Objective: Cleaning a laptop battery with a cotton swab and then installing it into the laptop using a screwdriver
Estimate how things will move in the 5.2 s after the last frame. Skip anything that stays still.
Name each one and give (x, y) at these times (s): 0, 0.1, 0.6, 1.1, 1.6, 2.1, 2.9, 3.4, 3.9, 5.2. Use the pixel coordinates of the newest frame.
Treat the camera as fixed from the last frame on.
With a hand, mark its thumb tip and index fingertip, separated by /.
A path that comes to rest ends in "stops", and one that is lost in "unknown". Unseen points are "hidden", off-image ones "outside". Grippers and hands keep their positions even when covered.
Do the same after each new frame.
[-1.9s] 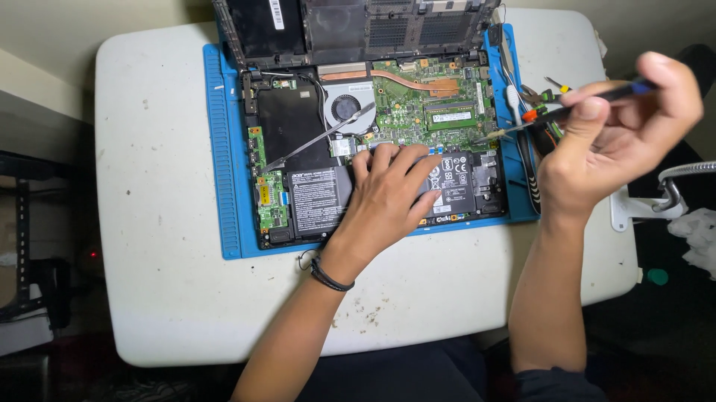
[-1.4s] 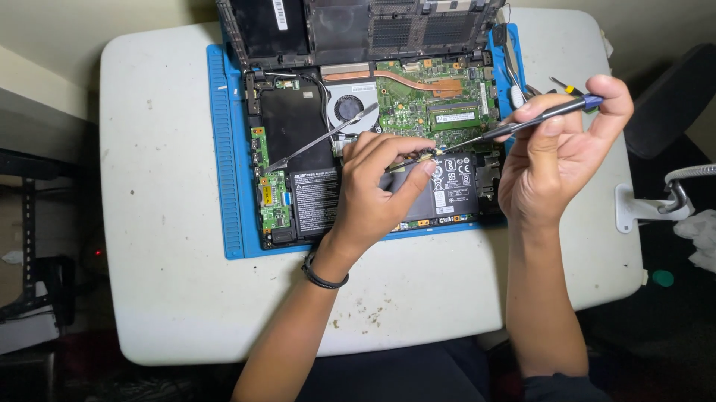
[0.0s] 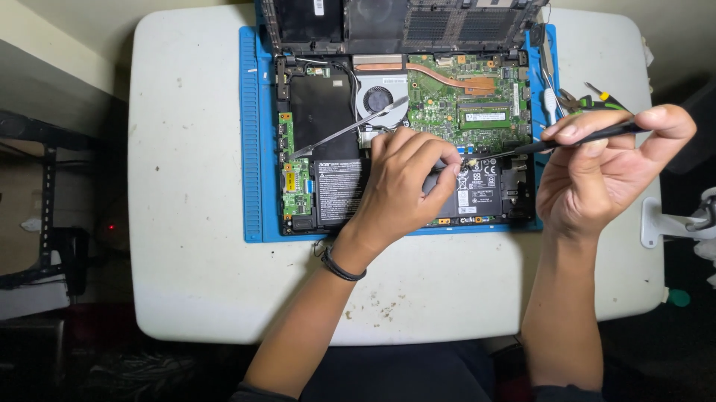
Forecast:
black precision screwdriver with blue cap: (539, 146) (535, 147) (564, 132) (561, 133) (558, 132) (543, 123) (321, 130) (306, 129) hidden hidden
left hand: (446, 166)/(450, 171) (444, 167)/(448, 169) (418, 134)/(429, 132) (420, 134)/(428, 131) (418, 136)/(425, 134) (438, 166)/(455, 152) (446, 166)/(448, 171) (435, 175)/(447, 172) (434, 175)/(454, 168) (433, 181)/(453, 173)
right hand: (592, 137)/(640, 121) (585, 138)/(633, 124) (636, 135)/(691, 121) (636, 135)/(690, 125) (633, 129)/(674, 118) (630, 119)/(678, 100) (327, 131)/(328, 100) (308, 129)/(303, 101) (250, 121)/(232, 94) (236, 120)/(216, 105)

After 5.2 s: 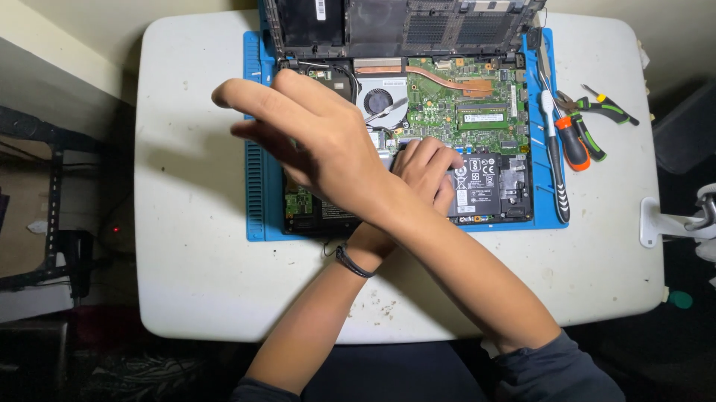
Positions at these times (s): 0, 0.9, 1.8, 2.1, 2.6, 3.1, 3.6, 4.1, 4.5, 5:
black precision screwdriver with blue cap: hidden hidden (362, 104) (504, 62) (495, 66) (487, 59) (493, 62) (489, 62) (473, 71) (348, 125)
left hand: (434, 179)/(454, 171) (434, 178)/(454, 168) (427, 151)/(434, 139) (378, 129)/(398, 118) (383, 124)/(387, 116) (328, 106)/(330, 94) (363, 113)/(358, 94) (362, 112)/(358, 98) (306, 117)/(297, 59) (284, 106)/(301, 80)
right hand: (245, 116)/(227, 101) (295, 104)/(261, 72) (393, 66)/(413, 22) (583, 13)/outside (575, 15)/outside (579, 18)/outside (582, 26)/outside (570, 29)/outside (553, 32)/(600, 10) (357, 115)/(358, 99)

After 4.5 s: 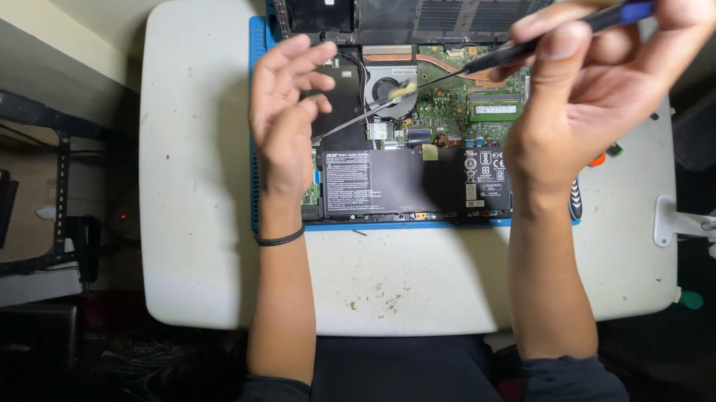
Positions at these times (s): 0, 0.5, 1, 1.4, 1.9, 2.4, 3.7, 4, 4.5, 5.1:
black precision screwdriver with blue cap: (488, 61) (351, 117) (321, 122) (309, 125) (321, 112) (324, 67) (419, 90) (561, 110) (585, 138) (560, 154)
flat metal spudger: (358, 118) (358, 118) (358, 118) (358, 118) (358, 118) (358, 118) (358, 118) (358, 118) (413, 94) (417, 90)
left hand: (312, 108)/(304, 48) (289, 96)/(308, 70) (287, 95)/(307, 72) (287, 95)/(305, 86) (309, 102)/(317, 98) (318, 99)/(340, 107) (327, 97)/(348, 77) (364, 133)/(372, 117) (366, 106)/(375, 101) (403, 103)/(412, 87)
right hand: (577, 20)/outside (365, 107)/(366, 90) (345, 112)/(308, 103) (318, 103)/(290, 93) (301, 73)/(304, 59) (296, 68)/(295, 57) (466, 40)/(478, 33) (613, 117)/(623, 130) (610, 166)/(615, 183) (563, 172)/(568, 164)

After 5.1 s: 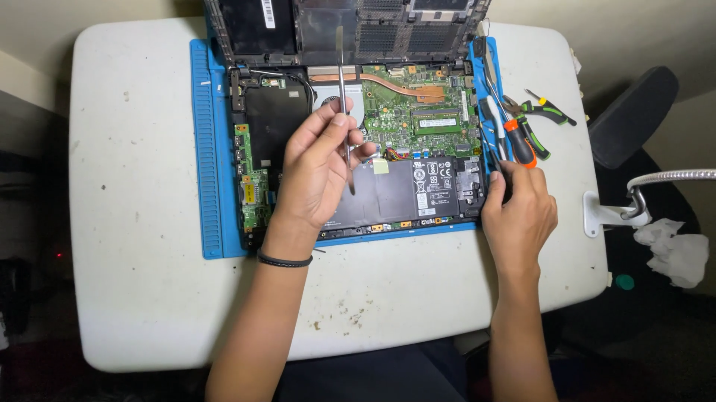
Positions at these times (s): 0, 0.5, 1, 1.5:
flat metal spudger: (345, 108) (421, 132) (506, 144) hidden
left hand: (345, 119)/(353, 103) (424, 148)/(429, 142) (290, 102)/(284, 89) (224, 73)/(189, 37)
right hand: (499, 176)/(502, 168) (427, 173)/(413, 178) (506, 165)/(507, 171) (477, 69)/(485, 51)

